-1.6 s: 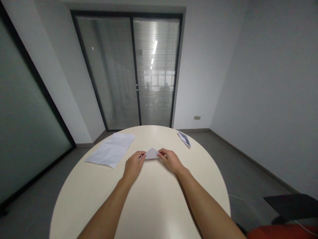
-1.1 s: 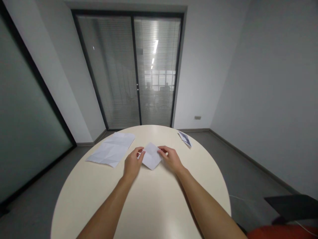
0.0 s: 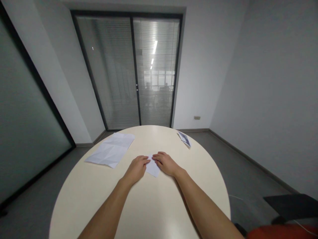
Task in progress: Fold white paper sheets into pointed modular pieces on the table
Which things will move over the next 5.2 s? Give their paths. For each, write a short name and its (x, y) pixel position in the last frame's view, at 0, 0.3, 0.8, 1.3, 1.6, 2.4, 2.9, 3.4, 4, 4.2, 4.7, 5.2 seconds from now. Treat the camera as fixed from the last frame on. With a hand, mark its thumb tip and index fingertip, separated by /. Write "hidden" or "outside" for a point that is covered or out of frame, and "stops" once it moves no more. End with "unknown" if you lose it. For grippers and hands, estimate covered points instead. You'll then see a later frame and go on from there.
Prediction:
folded white paper boat: (153, 166) (153, 166) (151, 161) (151, 158) (151, 158) (151, 159) (151, 159) (150, 162) (151, 162) (149, 162) stops
left hand: (145, 164)/(151, 161) (147, 164)/(152, 161) (145, 163)/(150, 162) (148, 166)/(150, 164) (148, 163)/(150, 161) (146, 160)/(148, 157) (144, 162)/(147, 155) (149, 164)/(150, 162) (150, 166)/(151, 159) (149, 165)/(149, 157) stops
right hand: (156, 161)/(151, 159) (158, 160)/(153, 159) (153, 175)/(151, 163) (154, 167)/(153, 164) (155, 165)/(153, 162) (158, 158)/(154, 158) (160, 161)/(153, 158) (156, 165)/(149, 163) (155, 163)/(153, 162) (152, 168)/(148, 159) (155, 164)/(153, 155) unknown

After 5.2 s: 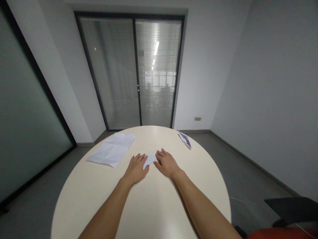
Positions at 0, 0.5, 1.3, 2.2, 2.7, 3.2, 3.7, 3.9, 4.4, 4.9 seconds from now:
folded white paper boat: (151, 160) (149, 161) (151, 159) (154, 161) (154, 163) (152, 164) stops
left hand: (147, 165)/(148, 157) (147, 165)/(149, 157) (147, 159)/(148, 154) (150, 163)/(155, 160) (151, 164)/(154, 163) (149, 163)/(151, 164) (150, 164)/(150, 164) (149, 163)/(149, 163) (150, 168)/(151, 163) (151, 171)/(151, 164)

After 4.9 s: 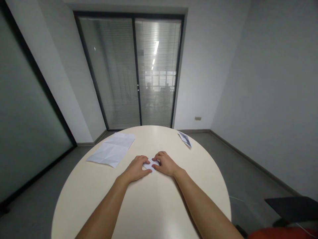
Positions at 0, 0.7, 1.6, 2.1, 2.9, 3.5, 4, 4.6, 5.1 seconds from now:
folded white paper boat: (150, 165) (150, 167) (151, 168) (151, 166) (151, 164) (150, 160) (150, 157) (150, 155) (152, 155)
left hand: (150, 171)/(150, 164) (148, 166)/(149, 167) (149, 164)/(151, 163) (148, 165)/(150, 160) (150, 157)/(152, 154) (147, 152)/(148, 153) (140, 149)/(141, 149) stops
right hand: (153, 166)/(152, 161) (153, 166)/(152, 164) (153, 162)/(153, 158) (154, 162)/(153, 158) (153, 156)/(152, 153) (154, 152)/(154, 152) (160, 150)/(160, 149) (151, 168)/(153, 147) (152, 164)/(155, 147)

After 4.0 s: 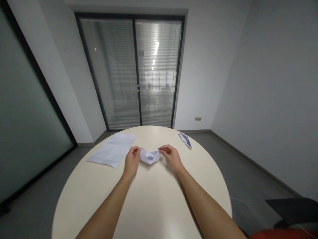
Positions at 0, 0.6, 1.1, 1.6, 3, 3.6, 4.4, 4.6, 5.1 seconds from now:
left hand: (140, 149)/(141, 149) (139, 149)/(140, 148) (141, 149)/(141, 149) (141, 152)/(141, 146) (147, 160)/(151, 157) (150, 166)/(152, 158) (152, 165)/(148, 156) (152, 164)/(148, 155) (153, 161)/(149, 152)
right hand: (160, 151)/(160, 149) (151, 168)/(153, 147) (152, 164)/(155, 148) (155, 160)/(154, 155) (157, 157)/(152, 156) (152, 162)/(149, 156) (160, 159)/(161, 151) (159, 158)/(161, 150) (160, 155)/(162, 148)

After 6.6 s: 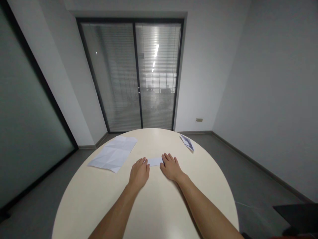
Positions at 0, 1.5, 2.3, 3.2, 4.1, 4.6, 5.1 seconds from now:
folded white paper boat: (154, 161) (152, 161) (154, 169) (160, 160) (173, 149) (174, 145) (176, 148)
left hand: (148, 164)/(148, 161) (145, 163)/(146, 159) (146, 170)/(146, 162) (142, 170)/(142, 163) (139, 172)/(141, 166) (138, 172)/(139, 165) (120, 170)/(117, 163)
right hand: (161, 164)/(162, 155) (160, 163)/(160, 155) (164, 168)/(161, 162) (172, 158)/(170, 154) (176, 160)/(172, 158) (177, 158)/(175, 152) (168, 162)/(167, 158)

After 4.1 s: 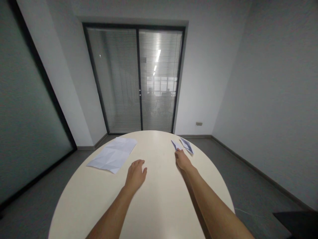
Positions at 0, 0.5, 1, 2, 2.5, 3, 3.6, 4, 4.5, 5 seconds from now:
creased white paper sheet: (114, 155) (114, 155) (116, 154) (117, 154) (141, 157) (149, 166) (152, 179) (157, 183) (155, 178) (153, 172)
left hand: (144, 168)/(145, 162) (143, 167)/(143, 161) (126, 164)/(123, 158) (124, 159)/(123, 161) (147, 171)/(150, 171) (139, 161)/(138, 158) (148, 168)/(147, 159) (155, 178)/(155, 165) (151, 171)/(150, 162) (144, 168)/(141, 160)
right hand: (179, 157)/(174, 156) (180, 155)/(177, 151) (171, 159)/(170, 156) (170, 162)/(168, 160) (165, 154)/(165, 149) (157, 167)/(159, 158) (160, 165)/(160, 160) (155, 166)/(156, 158) (153, 169)/(152, 159) (153, 171)/(152, 160)

